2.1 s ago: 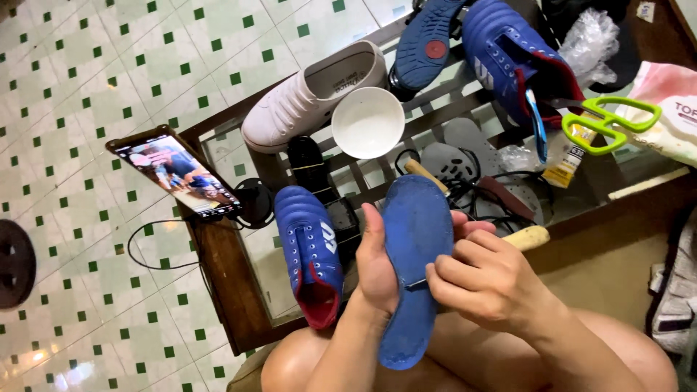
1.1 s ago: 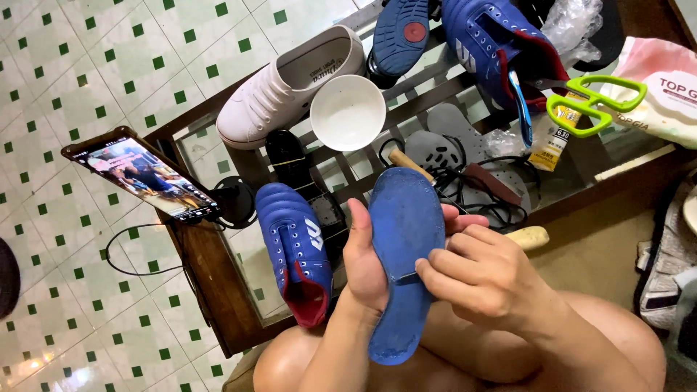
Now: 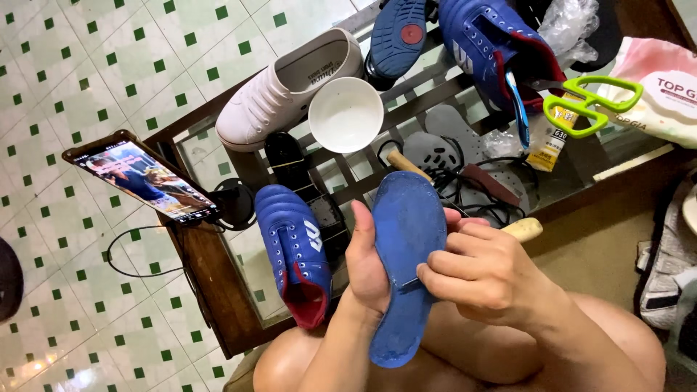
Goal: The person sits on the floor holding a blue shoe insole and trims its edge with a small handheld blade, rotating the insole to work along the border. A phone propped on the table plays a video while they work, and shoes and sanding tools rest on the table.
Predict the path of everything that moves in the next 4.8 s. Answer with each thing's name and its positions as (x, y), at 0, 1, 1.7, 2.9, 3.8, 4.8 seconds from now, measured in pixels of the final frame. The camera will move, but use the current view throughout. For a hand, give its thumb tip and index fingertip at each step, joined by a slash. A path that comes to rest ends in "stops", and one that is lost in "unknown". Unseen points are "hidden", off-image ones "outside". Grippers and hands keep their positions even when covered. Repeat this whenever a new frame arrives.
blue shoe insole: (406, 259) (406, 257) (407, 257) (407, 255) (405, 254) (374, 246)
small blade with pale wooden handle: (411, 285) (406, 282) (406, 282) (406, 272) (403, 266) (390, 282)
left hand: (350, 204)/(446, 211) (353, 197)/(450, 215) (358, 194)/(456, 220) (354, 193)/(456, 214) (350, 195)/(449, 213) (301, 219)/(384, 184)
right hand: (433, 276)/(424, 270) (426, 272)/(421, 270) (424, 275)/(420, 271) (424, 267)/(418, 259) (426, 268)/(417, 255) (412, 309)/(398, 280)

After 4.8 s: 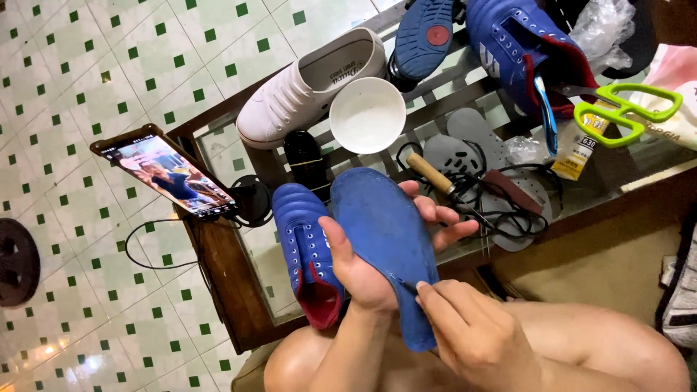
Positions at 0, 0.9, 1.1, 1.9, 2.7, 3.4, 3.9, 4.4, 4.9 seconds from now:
left hand: (322, 218)/(408, 186) (330, 227)/(424, 195) (321, 227)/(411, 190) (324, 225)/(423, 191) (330, 226)/(424, 190) (327, 218)/(424, 189) (332, 224)/(432, 191) (337, 207)/(435, 193) (328, 214)/(442, 197)
right hand: (430, 315)/(418, 285) (428, 308)/(419, 285) (427, 316)/(416, 292) (423, 309)/(414, 284) (423, 309)/(416, 282) (423, 303)/(418, 286) (420, 301)/(413, 284) (418, 301)/(414, 291) (419, 320)/(421, 285)

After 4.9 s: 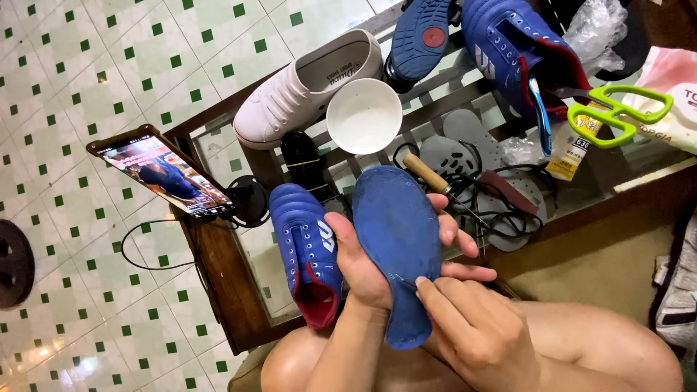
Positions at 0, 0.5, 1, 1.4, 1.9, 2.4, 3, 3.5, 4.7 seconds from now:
left hand: (327, 215)/(439, 198) (339, 205)/(437, 196) (344, 204)/(433, 195) (342, 203)/(431, 192) (342, 202)/(431, 193) (341, 205)/(429, 192) (342, 205)/(429, 192) (345, 207)/(432, 196) (345, 210)/(434, 196)
right hand: (416, 320)/(419, 285) (420, 313)/(414, 283) (422, 308)/(416, 286) (420, 313)/(410, 286) (423, 305)/(413, 285) (418, 301)/(412, 279) (420, 302)/(411, 280) (421, 292)/(416, 275) (419, 292)/(412, 280)

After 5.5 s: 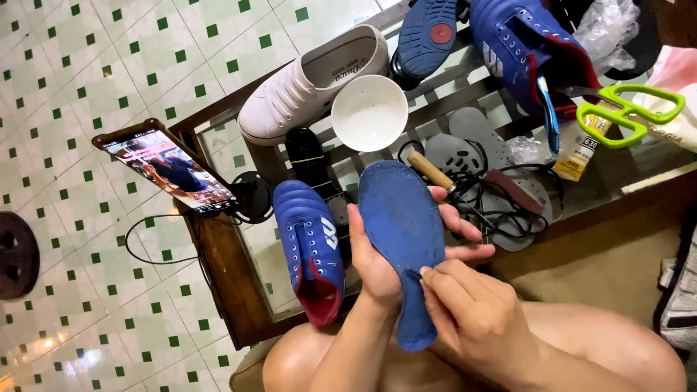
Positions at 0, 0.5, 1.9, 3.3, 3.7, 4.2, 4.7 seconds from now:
blue shoe insole: (409, 246) hidden (432, 243) (428, 242) (428, 242) (426, 241) (419, 242)
small blade with pale wooden handle: (414, 275) (413, 279) (428, 278) (429, 275) (426, 268) (430, 268) (424, 276)
right hand: (429, 288)/(424, 272) (428, 297)/(420, 280) (443, 307)/(435, 283) (440, 303)/(434, 280) (440, 291)/(436, 271) (440, 293)/(436, 273) (435, 300)/(429, 278)

